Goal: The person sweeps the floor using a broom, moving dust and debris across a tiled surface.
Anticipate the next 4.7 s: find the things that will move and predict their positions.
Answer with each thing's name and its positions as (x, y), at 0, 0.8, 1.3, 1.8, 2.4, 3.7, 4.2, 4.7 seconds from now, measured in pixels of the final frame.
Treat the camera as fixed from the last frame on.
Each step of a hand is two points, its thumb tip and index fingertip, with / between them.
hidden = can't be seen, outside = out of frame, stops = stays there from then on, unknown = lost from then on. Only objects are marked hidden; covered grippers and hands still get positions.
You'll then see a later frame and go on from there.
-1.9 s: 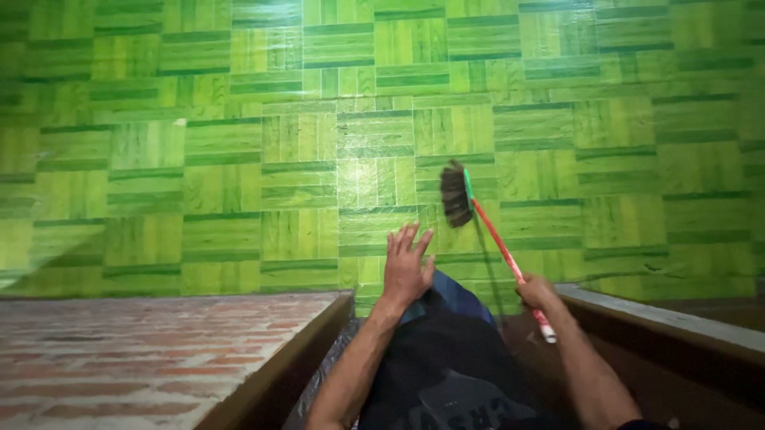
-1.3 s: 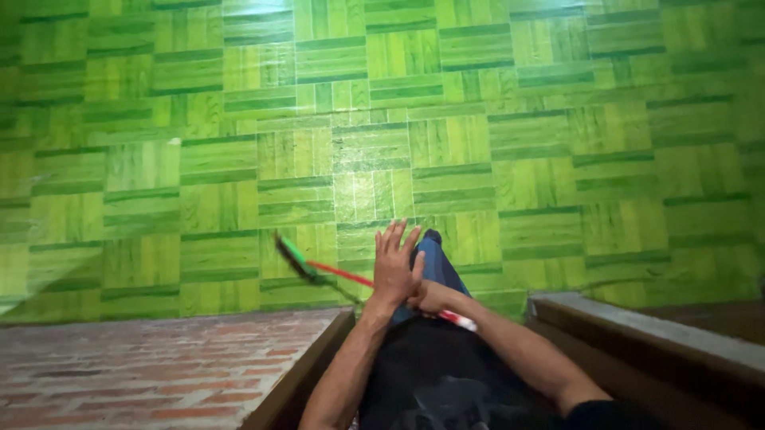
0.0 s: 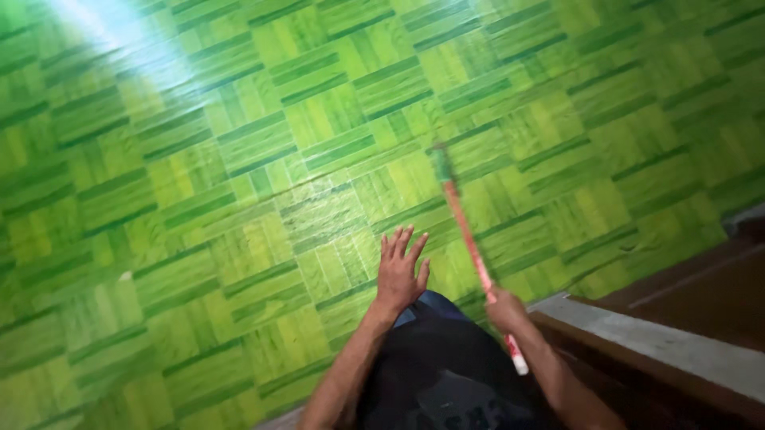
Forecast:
broom with red handle and green head: (470, 241) (449, 203) (379, 198) (312, 168) (454, 125) (487, 79) (410, 114) (468, 83)
left hand: (427, 262)/(426, 234) (383, 218)/(385, 189) (333, 176)/(337, 147) (319, 158)/(322, 132) (350, 104)/(354, 78) (412, 28)/(426, 4) (420, 6)/outside (408, 4)/outside
right hand: (488, 298)/(490, 278) (459, 257)/(459, 256) (396, 254)/(401, 240) (349, 218)/(351, 212) (444, 166)/(449, 164) (468, 109)/(475, 108) (410, 150)/(412, 152) (426, 118)/(443, 121)

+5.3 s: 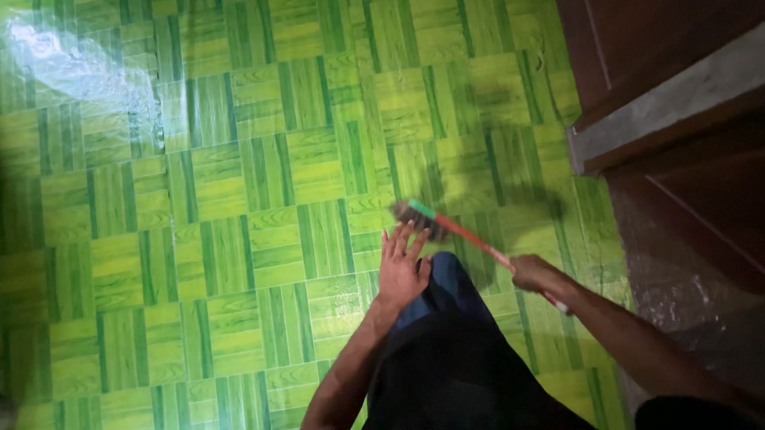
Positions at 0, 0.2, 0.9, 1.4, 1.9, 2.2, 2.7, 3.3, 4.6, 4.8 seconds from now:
broom with red handle and green head: (472, 239) (478, 183) (508, 213) (504, 171) (501, 168) (494, 151) (564, 225) (478, 210) (537, 242) (534, 213)
left hand: (428, 258)/(426, 230) (433, 247)/(430, 219) (484, 194)/(487, 165) (496, 184)/(500, 154) (506, 160)/(515, 132) (501, 144)/(518, 119) (515, 153)/(540, 137) (507, 147)/(533, 135) (584, 172)/(610, 162) (595, 175)/(620, 165)
right hand: (517, 278)/(513, 271) (505, 233)/(502, 221) (552, 250)/(546, 242) (557, 226)/(548, 206) (525, 220)/(521, 209) (498, 218)/(505, 202) (509, 263)/(522, 263) (451, 233)/(453, 238) (501, 264)/(505, 268) (510, 227)/(514, 226)

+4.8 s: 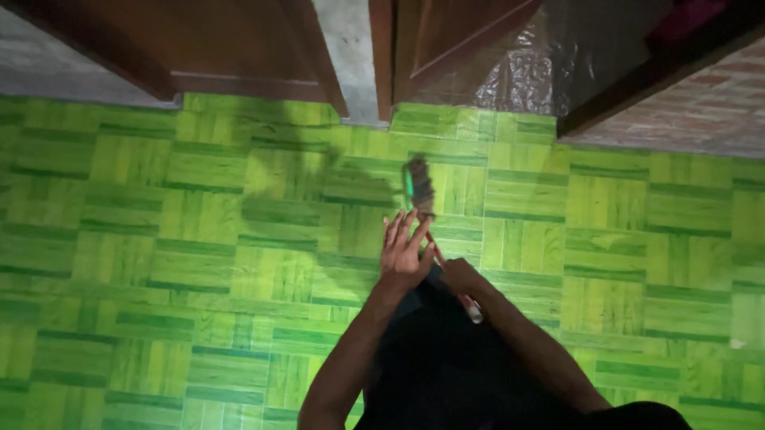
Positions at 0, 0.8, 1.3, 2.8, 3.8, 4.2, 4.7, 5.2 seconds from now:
broom with red handle and green head: (435, 248) (532, 204) (480, 191) (339, 168) (339, 212) (274, 185) (283, 135) (261, 89)
left hand: (432, 245)/(429, 218) (470, 229)/(471, 201) (454, 220)/(452, 193) (342, 197)/(328, 172) (288, 209)/(269, 188) (267, 209)/(245, 191) (247, 155)/(220, 137) (232, 133)/(204, 119)
right hand: (444, 279)/(444, 272) (538, 265)/(543, 246) (477, 222)/(484, 222) (383, 210)/(369, 196) (366, 226)/(366, 224) (320, 203)/(316, 194) (314, 151)/(315, 147) (307, 110)/(291, 98)

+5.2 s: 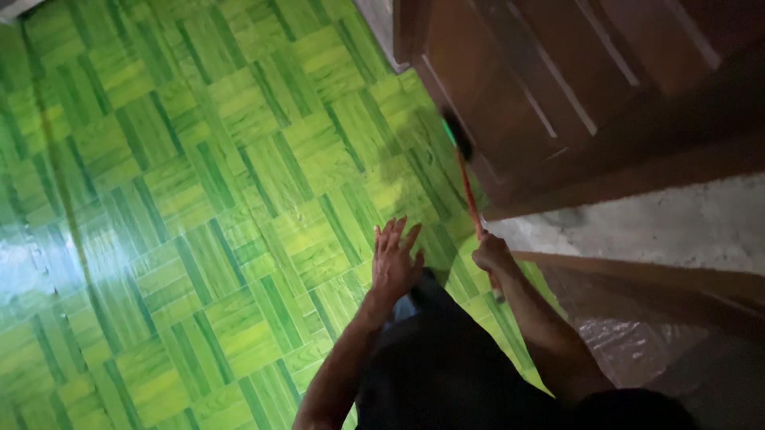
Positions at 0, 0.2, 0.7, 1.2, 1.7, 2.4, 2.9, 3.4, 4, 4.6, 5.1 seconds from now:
broom with red handle and green head: (470, 198) (446, 216) (491, 230) (425, 216) (465, 218) (444, 160) (401, 134) (391, 126) (342, 141) (386, 143) (351, 98)
left hand: (421, 252)/(419, 226) (421, 249)/(418, 221) (429, 246)/(427, 219) (425, 249)/(420, 221) (431, 242)/(424, 216) (415, 212)/(408, 187) (392, 164)/(385, 138) (361, 145)/(348, 118) (334, 129)/(314, 107) (353, 125)/(325, 113) (351, 133)/(324, 124)
right hand: (479, 253)/(479, 227) (464, 250)/(462, 236) (515, 283)/(510, 272) (451, 256)/(451, 241) (483, 257)/(479, 249) (457, 215)/(458, 197) (434, 178)/(435, 162) (407, 153)/(406, 136) (399, 152)/(394, 146) (410, 128)/(405, 133) (402, 81)/(389, 85)

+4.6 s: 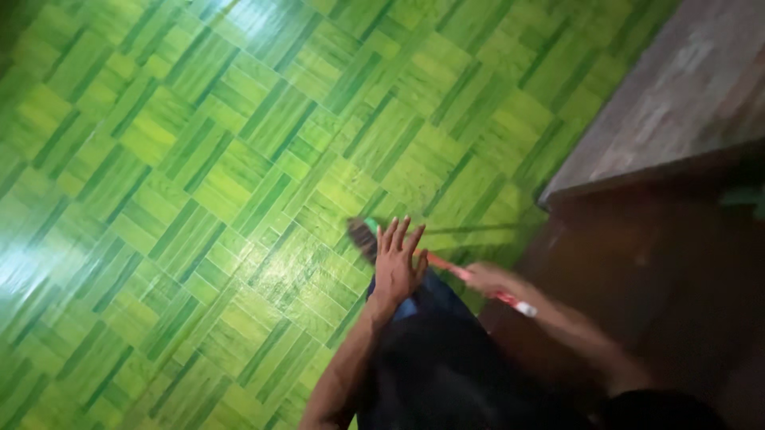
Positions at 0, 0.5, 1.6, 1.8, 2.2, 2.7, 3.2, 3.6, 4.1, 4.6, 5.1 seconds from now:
broom with red handle and green head: (440, 263) (464, 214) (431, 272) (382, 323) (407, 269) (408, 250) (301, 344) (352, 249) (389, 192) (300, 267) (356, 162)
left hand: (425, 253)/(422, 224) (415, 256)/(410, 229) (385, 276)/(377, 251) (374, 286)/(365, 261) (346, 306)/(333, 282) (324, 321)/(310, 297) (310, 326)/(295, 305) (298, 292)/(279, 271) (301, 241)/(283, 219) (303, 218)/(284, 196) (294, 202)/(275, 180)
right hand: (464, 282)/(458, 275) (502, 259)/(494, 244) (479, 309)/(472, 292) (416, 338)/(402, 328) (445, 291)/(435, 280) (442, 300)/(439, 281) (340, 348)/(347, 346) (386, 267)/(383, 264) (428, 232)/(422, 213) (344, 266)/(333, 260) (386, 187)/(388, 187)

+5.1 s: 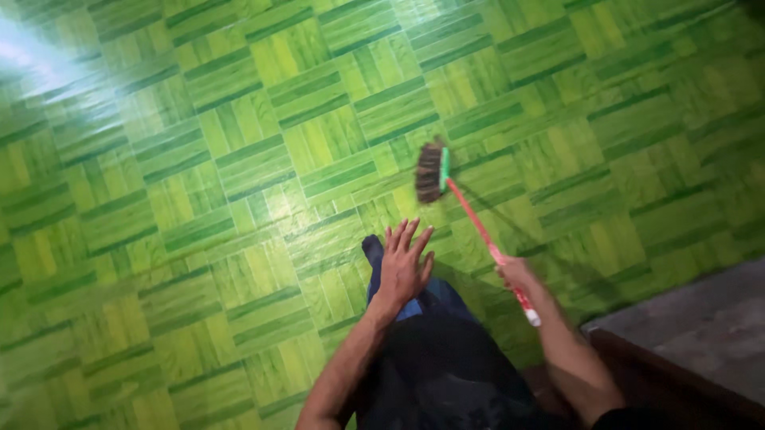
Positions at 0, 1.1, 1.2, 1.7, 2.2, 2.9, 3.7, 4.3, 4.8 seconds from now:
broom with red handle and green head: (477, 223) (400, 170) (430, 165) (436, 170) (410, 103) (552, 119) (575, 128) (550, 36) (580, 64)
left hand: (431, 255)/(430, 227) (372, 168)/(375, 140) (369, 165)/(373, 137) (393, 144)/(402, 116) (442, 93)/(452, 63) (522, 70)/(541, 42) (558, 52)/(585, 26) outside outside
right hand: (493, 265)/(491, 263) (407, 206)/(412, 209) (434, 204)/(437, 209) (442, 225)/(447, 216) (435, 159)/(432, 150) (547, 169)/(550, 169) (554, 170)/(563, 168) (540, 64)/(543, 62) (547, 97)/(556, 104)

